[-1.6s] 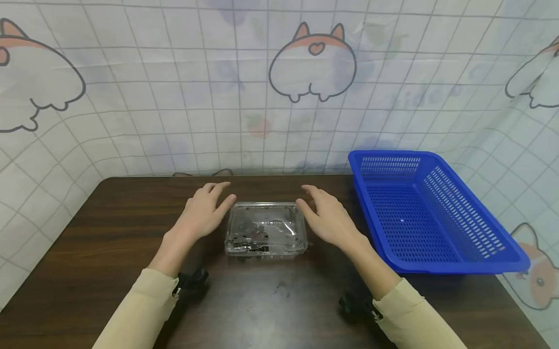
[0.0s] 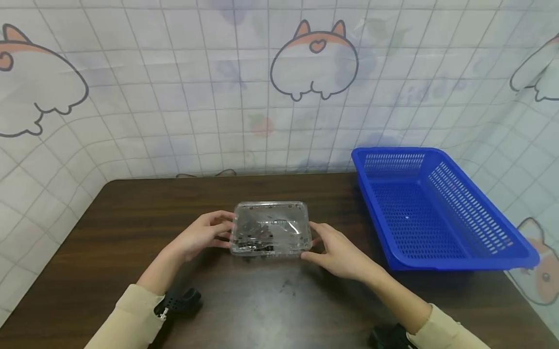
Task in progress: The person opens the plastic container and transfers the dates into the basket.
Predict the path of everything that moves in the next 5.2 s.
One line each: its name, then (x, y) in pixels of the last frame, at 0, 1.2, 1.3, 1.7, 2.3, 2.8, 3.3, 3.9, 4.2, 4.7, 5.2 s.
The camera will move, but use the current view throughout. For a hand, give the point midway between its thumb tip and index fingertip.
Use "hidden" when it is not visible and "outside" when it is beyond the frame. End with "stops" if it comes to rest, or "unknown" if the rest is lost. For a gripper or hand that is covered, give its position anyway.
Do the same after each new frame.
right hand: (303, 234) (301, 229) (300, 227) (294, 229) (295, 224) (295, 220) (297, 194) (303, 183) (302, 183) (302, 188) (296, 195)

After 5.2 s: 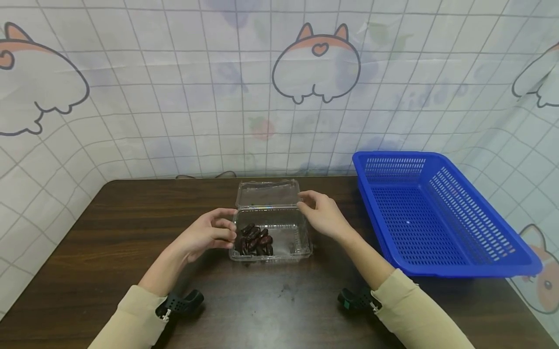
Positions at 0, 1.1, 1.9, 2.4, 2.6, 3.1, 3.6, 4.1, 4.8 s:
right hand: (296, 197) (278, 224) (270, 238) (268, 240) (268, 242) (266, 240) (267, 241) (268, 239) (274, 235)

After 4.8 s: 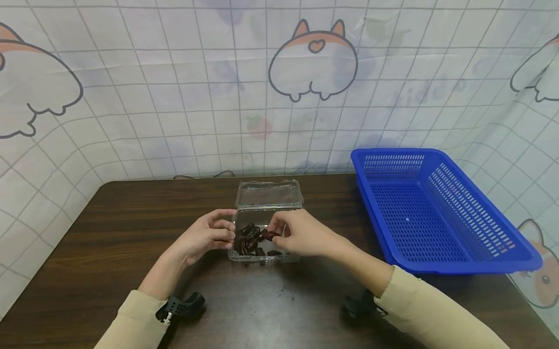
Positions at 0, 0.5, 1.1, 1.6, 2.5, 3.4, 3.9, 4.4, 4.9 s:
dark red date: (272, 235) (283, 225) (297, 218) (302, 216) (316, 208) (378, 197) (391, 203) hidden hidden
right hand: (272, 235) (282, 226) (298, 219) (302, 217) (316, 211) (373, 199) (387, 205) (389, 212) (392, 208)

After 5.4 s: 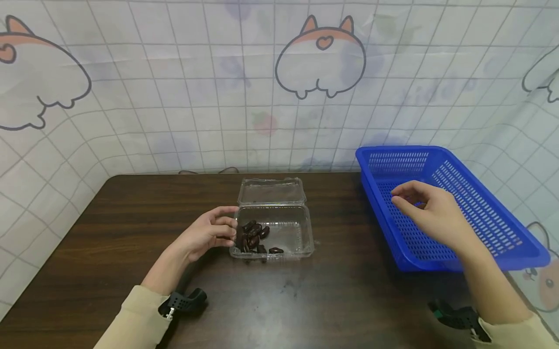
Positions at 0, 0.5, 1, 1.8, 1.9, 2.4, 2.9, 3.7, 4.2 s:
right hand: (387, 197) (341, 209) (305, 223) (285, 227) (285, 226) (278, 229) (274, 231) (270, 238) (268, 242)

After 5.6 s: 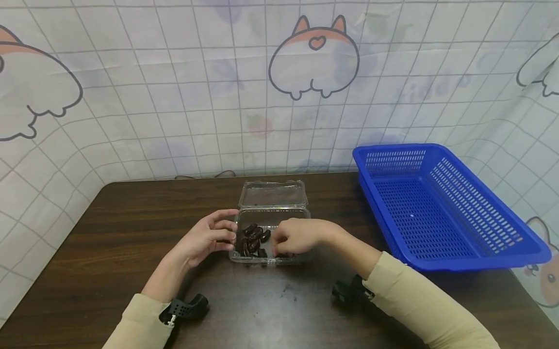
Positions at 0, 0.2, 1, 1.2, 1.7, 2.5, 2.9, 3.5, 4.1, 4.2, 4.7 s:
dark red date: hidden hidden (278, 252) (277, 247) (279, 239) (281, 222) (285, 213) (296, 209) (325, 205) (332, 203) (359, 203)
right hand: (276, 249) (277, 250) (276, 248) (274, 243) (275, 235) (278, 217) (282, 209) (293, 206) (320, 202) (327, 201) (352, 199)

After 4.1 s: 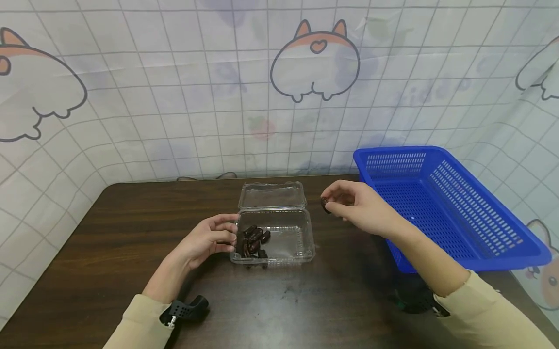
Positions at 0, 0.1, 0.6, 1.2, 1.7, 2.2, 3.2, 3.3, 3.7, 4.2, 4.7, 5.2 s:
dark red date: (326, 206) (334, 204) (360, 204) (381, 204) (393, 205) (398, 208) (416, 243) stops
right hand: (321, 203) (328, 202) (353, 200) (375, 200) (389, 201) (393, 203) (388, 206) (386, 205) (379, 204) (371, 201) (356, 204) (344, 208)

